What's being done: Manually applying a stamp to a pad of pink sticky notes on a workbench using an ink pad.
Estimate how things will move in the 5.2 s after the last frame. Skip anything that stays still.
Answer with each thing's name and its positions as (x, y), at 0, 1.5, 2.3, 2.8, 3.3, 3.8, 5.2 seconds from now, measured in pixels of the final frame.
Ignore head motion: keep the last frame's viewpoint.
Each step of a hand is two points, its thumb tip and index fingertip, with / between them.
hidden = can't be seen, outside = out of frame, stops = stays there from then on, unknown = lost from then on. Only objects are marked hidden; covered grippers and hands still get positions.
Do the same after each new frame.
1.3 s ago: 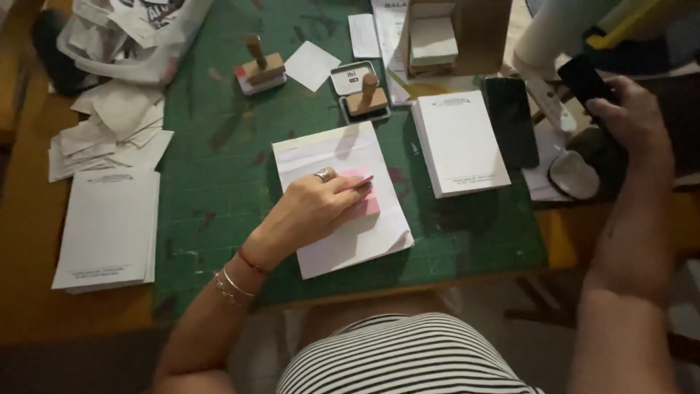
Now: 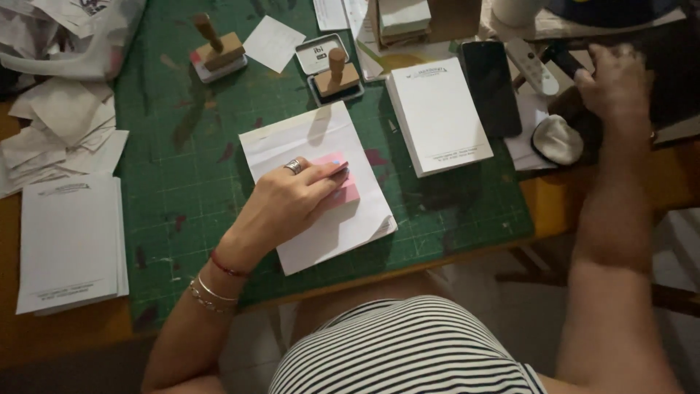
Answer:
black remote control: (571, 66) (599, 90) stops
right hand: (579, 71)/(593, 45) (525, 87)/(519, 80) (486, 145)/(508, 79) (495, 114)/(498, 67) (523, 113)/(522, 58) (509, 132)/(536, 72) (525, 125)/(515, 89)

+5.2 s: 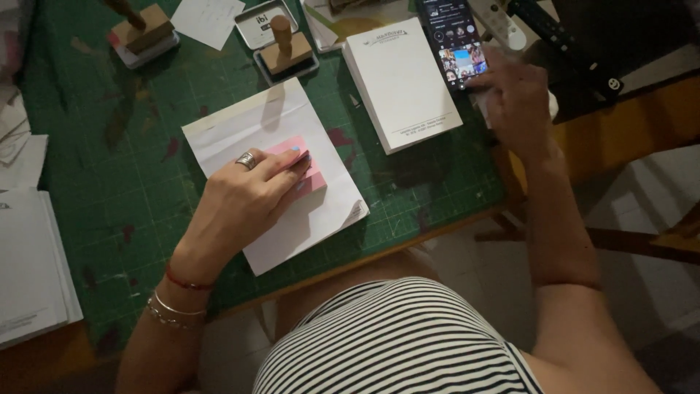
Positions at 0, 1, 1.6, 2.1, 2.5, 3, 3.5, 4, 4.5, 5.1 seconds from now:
right hand: (493, 89)/(480, 50) (484, 52)/(472, 10) (483, 41)/(460, 27) (495, 56)/outside (485, 64)/(479, 9) (489, 50)/outside (513, 37)/(497, 11) (495, 47)/outside (491, 54)/(486, 3) (491, 53)/outside

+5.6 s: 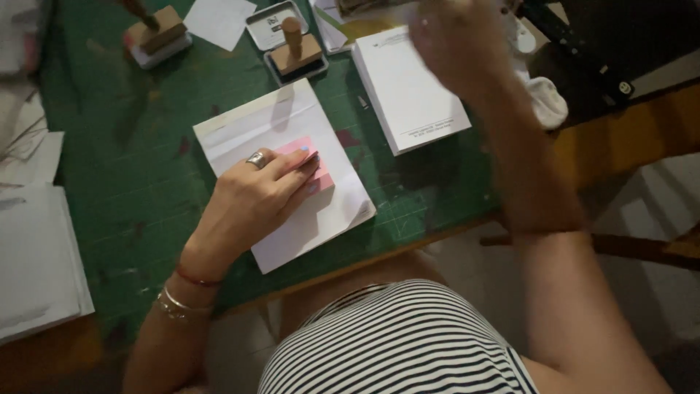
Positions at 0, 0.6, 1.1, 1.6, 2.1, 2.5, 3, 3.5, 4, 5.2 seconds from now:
pink sticky note pad: (305, 166) (305, 166) (302, 167) (295, 179) (293, 176) (291, 179) (289, 176) (297, 179) (300, 175) (300, 184)
wooden-handled rubber stamp: (295, 51) (288, 56) (283, 56) (308, 53) (282, 194) (281, 200) (283, 198) (337, 136) (339, 127) (279, 81)
left hand: (315, 179)/(310, 169) (319, 181)/(315, 155) (318, 178)/(314, 159) (280, 167)/(304, 144) (259, 155)/(286, 125) (261, 152)/(284, 124) (263, 159)/(285, 124) (276, 172)/(297, 166) (307, 195)/(293, 189) (285, 177)/(302, 148)
right hand: (418, 6)/outside (295, 42)/(289, 34) (282, 46)/(285, 35) (331, 27)/(365, 48) (299, 180)/(300, 176) (302, 185)/(300, 178) (299, 184)/(302, 176) (376, 111)/(381, 96) (374, 101)/(382, 92) (340, 62)/(340, 68)

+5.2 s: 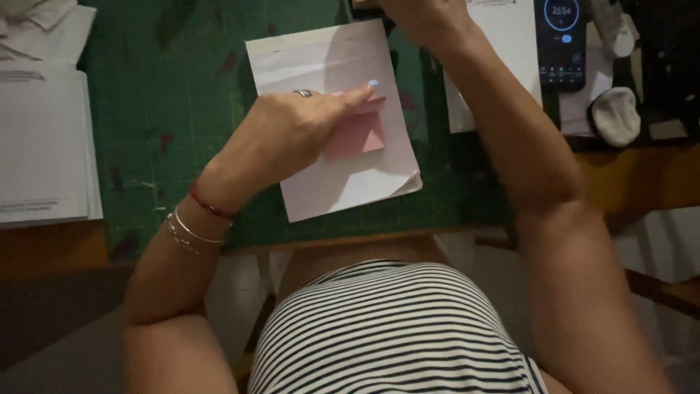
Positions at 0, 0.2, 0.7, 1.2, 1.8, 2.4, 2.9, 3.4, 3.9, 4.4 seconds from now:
pink sticky note pad: (354, 131) (343, 125) (291, 50) (275, 46) (252, 40) (279, 53) (301, 70) (314, 115) (290, 70) (325, 100)
white notepad with cream binding: (334, 119) (334, 119) (334, 119) (333, 119) (337, 117) (330, 117) (297, 159) (310, 119) stops
left hand: (341, 119)/(372, 90) (318, 95)/(349, 64) (202, 18)/(214, 37) unknown
right hand: (431, 6)/(430, 12) (434, 11)/(429, 12) (352, 175)/(327, 111) (327, 155)/(296, 136) (311, 131)/(303, 99) (336, 155)/(331, 94) (345, 254)/(311, 207) (394, 193)/(385, 180) (363, 190)/(376, 170) (366, 196)/(348, 160)

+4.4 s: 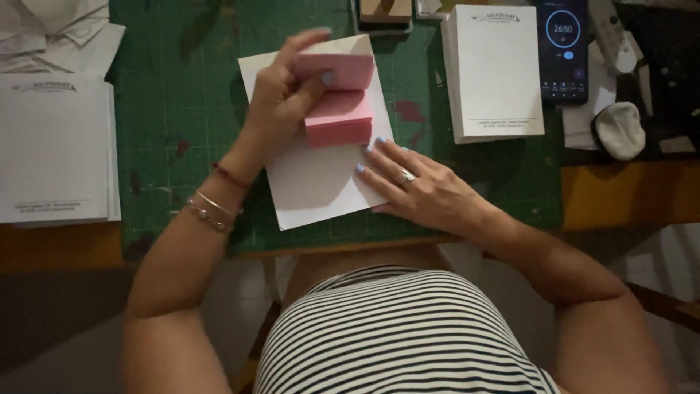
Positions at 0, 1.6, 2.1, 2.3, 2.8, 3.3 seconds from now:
pink sticky note pad: (337, 113) (363, 131) (364, 142) (365, 140) (360, 142) (357, 140)
wooden-handled rubber stamp: (384, 10) (384, 10) (375, 12) (372, 47) (363, 152) (356, 154)
white notepad with cream binding: (323, 131) (341, 132) stops
left hand: (323, 77)/(326, 34) (353, 105)/(357, 77) (357, 127)/(375, 124) (354, 126)/(377, 120) (340, 120)/(373, 105) (346, 114)/(372, 101)
right hand: (374, 206)/(358, 170) (424, 36)/(436, 57) (377, 1)/(379, 4) unknown

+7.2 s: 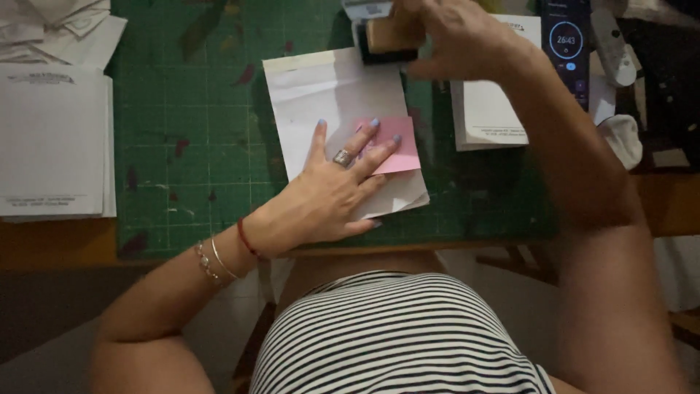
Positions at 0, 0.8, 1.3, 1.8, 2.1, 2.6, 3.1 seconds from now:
pink sticky note pad: (385, 146) (378, 128) (368, 135) (370, 132) (370, 132) (370, 135) (370, 151)
wooden-handled rubber stamp: (393, 33) (374, 47) (367, 52) (405, 61) (432, 68) (454, 71) (455, 87)
ink pad tin with open lid: (387, 48) (374, 61) stops
white notepad with cream binding: (346, 140) (359, 113) stops
left hand: (378, 225)/(394, 166) (389, 167)/(385, 139) (351, 123)/(371, 118) (364, 158)/(371, 136) (354, 154)/(360, 136) (360, 138)/(350, 135) (355, 137)/(368, 131)
right hand: (414, 70)/(388, 8) (379, 37)/outside (379, 39)/(375, 22) unknown

